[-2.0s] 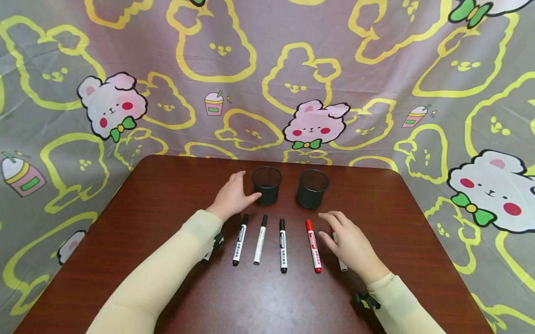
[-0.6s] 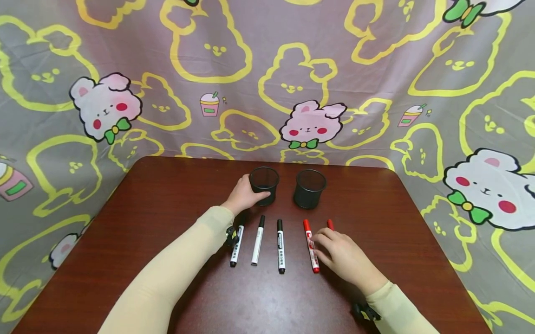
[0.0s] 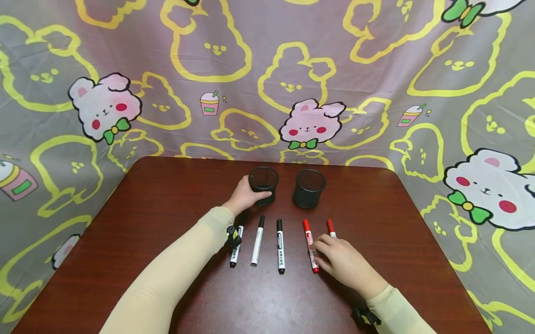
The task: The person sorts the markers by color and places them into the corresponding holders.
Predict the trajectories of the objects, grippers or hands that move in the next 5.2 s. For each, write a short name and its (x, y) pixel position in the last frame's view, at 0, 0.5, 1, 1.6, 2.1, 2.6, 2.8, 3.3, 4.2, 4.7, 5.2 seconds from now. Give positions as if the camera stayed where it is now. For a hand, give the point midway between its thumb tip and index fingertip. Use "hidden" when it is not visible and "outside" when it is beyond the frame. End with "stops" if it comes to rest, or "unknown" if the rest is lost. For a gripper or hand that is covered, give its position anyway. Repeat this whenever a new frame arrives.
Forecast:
red-capped marker with printed label and red end: (311, 246) (311, 246) (310, 246) (310, 246) (309, 243) (310, 240) (311, 240) (313, 242) (314, 242) (317, 234) (320, 221)
right hand: (313, 255) (313, 263) (315, 270) (314, 272) (308, 265) (309, 257) (309, 254) (312, 253) (316, 247) (321, 238) (328, 224)

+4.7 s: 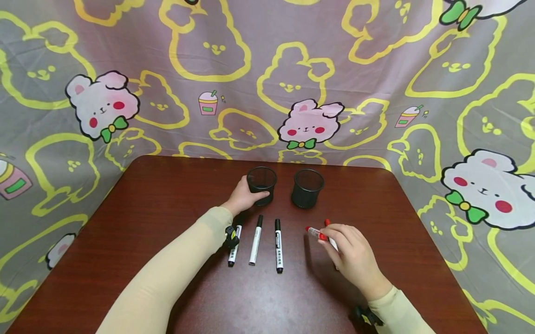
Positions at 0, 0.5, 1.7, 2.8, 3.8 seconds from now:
red-capped marker with printed label and red end: (316, 233) (319, 220) (312, 193) (302, 178) (281, 178)
right hand: (321, 237) (327, 223) (322, 194) (313, 177) (289, 178)

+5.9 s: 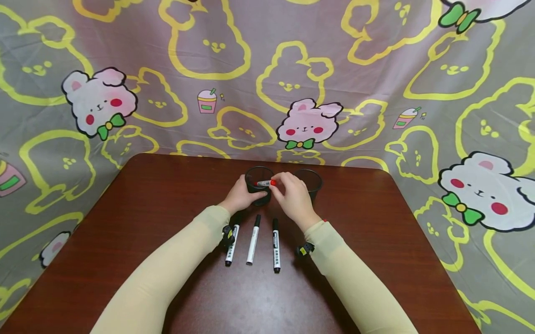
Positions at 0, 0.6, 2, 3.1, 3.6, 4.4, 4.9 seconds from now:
right hand: (271, 183) (267, 184) (265, 185) (276, 187) (301, 199) (323, 213) (323, 228)

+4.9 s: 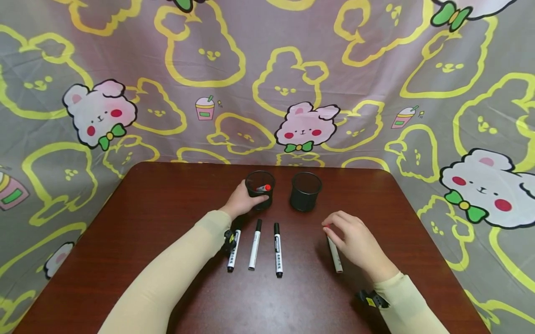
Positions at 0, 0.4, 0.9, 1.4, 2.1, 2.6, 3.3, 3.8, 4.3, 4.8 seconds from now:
red-capped marker with plain white barrel: (333, 248) (333, 248) (333, 248) (333, 248) (333, 246) (334, 243) (331, 238) (332, 236) (334, 234) (336, 233)
right hand: (323, 230) (325, 238) (330, 248) (334, 256) (336, 263) (336, 263) (332, 248) (332, 239) (337, 236) (341, 232)

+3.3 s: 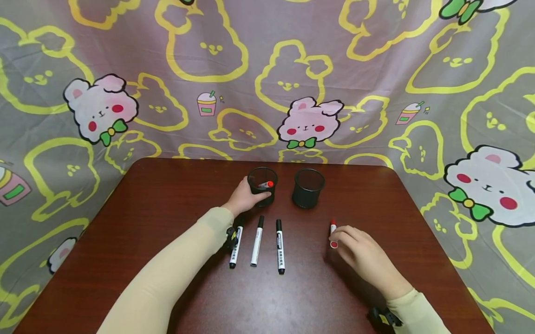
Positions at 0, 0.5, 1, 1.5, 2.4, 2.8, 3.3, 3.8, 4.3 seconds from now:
red-capped marker with plain white barrel: (334, 236) (335, 234) (337, 232) (340, 231) (339, 231) (338, 230) (337, 227) (338, 223) (336, 211)
right hand: (334, 246) (335, 237) (340, 233) (344, 230) (340, 227) (343, 227) (344, 225) (347, 221) (350, 210)

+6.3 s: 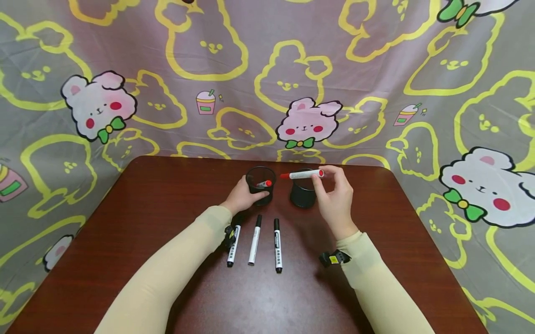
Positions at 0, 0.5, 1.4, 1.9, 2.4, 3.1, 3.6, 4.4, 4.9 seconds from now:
red-capped marker with plain white barrel: (302, 174) (295, 175) (290, 177) (288, 178) (288, 179) (288, 174) (281, 176) (273, 179) (270, 181)
right hand: (317, 171) (308, 172) (298, 175) (296, 175) (295, 176) (298, 171) (287, 173) (276, 174) (272, 178)

